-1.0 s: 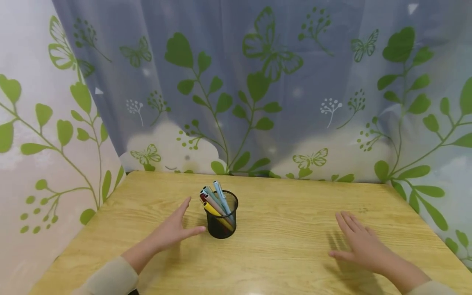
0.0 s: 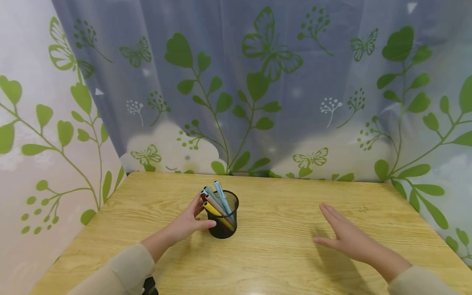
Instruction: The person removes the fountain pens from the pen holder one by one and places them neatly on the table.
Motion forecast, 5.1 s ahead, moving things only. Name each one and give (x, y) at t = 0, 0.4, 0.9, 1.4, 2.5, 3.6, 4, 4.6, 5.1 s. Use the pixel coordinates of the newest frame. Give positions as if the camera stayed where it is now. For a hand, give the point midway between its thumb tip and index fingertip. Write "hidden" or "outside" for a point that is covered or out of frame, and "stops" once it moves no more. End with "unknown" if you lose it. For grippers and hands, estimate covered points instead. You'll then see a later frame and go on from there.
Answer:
black mesh pen holder: (223, 217) (223, 217) (221, 218) (216, 222) (207, 221) stops
light blue fountain pen: (224, 202) (224, 202) (224, 202) (224, 202) (224, 202) (208, 199) (208, 193) (212, 182) (213, 179)
left hand: (210, 202) (216, 199) (215, 200) (208, 204) (200, 203) (199, 203) unknown
right hand: (312, 217) (306, 215) (285, 205) (254, 200) (213, 188) (206, 186) (208, 179) (212, 171) (214, 169)

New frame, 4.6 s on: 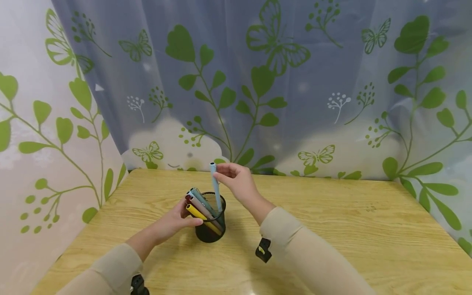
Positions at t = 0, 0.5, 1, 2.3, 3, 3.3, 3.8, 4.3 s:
light blue fountain pen: (216, 188) (217, 185) (217, 182) (267, 190) (283, 194) (288, 195) (289, 196) (295, 208)
right hand: (215, 169) (217, 167) (218, 163) (259, 166) (276, 176) (278, 179) (279, 185) (279, 199)

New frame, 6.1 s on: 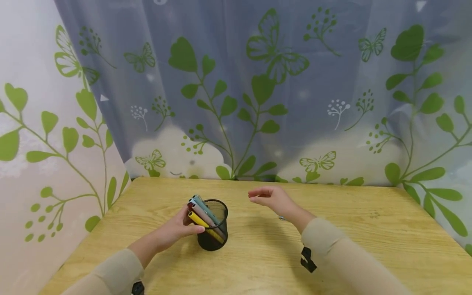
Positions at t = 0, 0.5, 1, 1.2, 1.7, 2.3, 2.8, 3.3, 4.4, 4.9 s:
pinkish gray fountain pen: (205, 216) (205, 216) (205, 216) (205, 216) (206, 217) (210, 216) (211, 213) (218, 201) (241, 191) (252, 197)
right hand: (249, 194) (220, 197) (208, 201) (205, 202) (201, 208) (206, 203) (209, 200) (217, 186) (240, 176) (249, 181)

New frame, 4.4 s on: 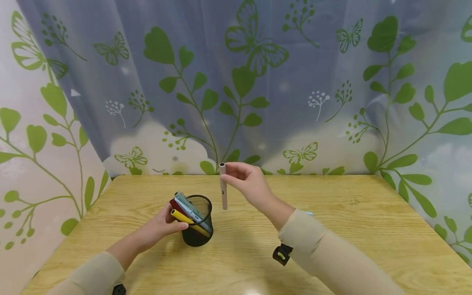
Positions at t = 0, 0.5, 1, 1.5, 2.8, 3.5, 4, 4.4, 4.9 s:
pinkish gray fountain pen: (223, 186) (235, 191) (247, 197) (259, 203) (283, 213) (284, 219) (282, 220) (280, 220) (271, 219)
right hand: (222, 171) (231, 176) (242, 181) (251, 186) (266, 204) (271, 214) (269, 215) (268, 214) (263, 203)

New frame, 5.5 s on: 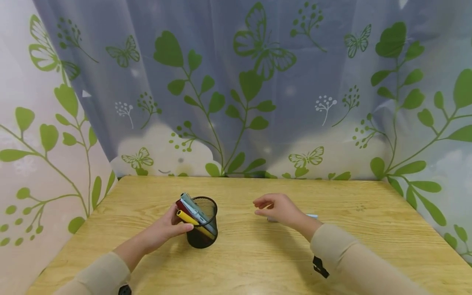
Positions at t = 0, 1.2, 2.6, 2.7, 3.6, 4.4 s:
yellow fountain pen: (193, 222) (194, 223) (210, 208) (211, 208) (217, 195) (255, 199)
right hand: (253, 205) (192, 209) (207, 193) (209, 192) (223, 176) (253, 181)

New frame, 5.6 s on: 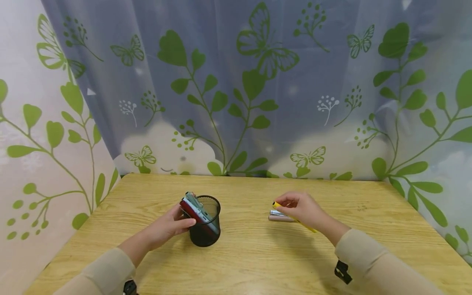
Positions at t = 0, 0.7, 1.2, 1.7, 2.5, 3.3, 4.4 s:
yellow fountain pen: (295, 218) (290, 224) (289, 224) stops
right hand: (273, 203) (272, 216) (271, 217) (270, 219) (268, 209) (246, 200) (206, 195)

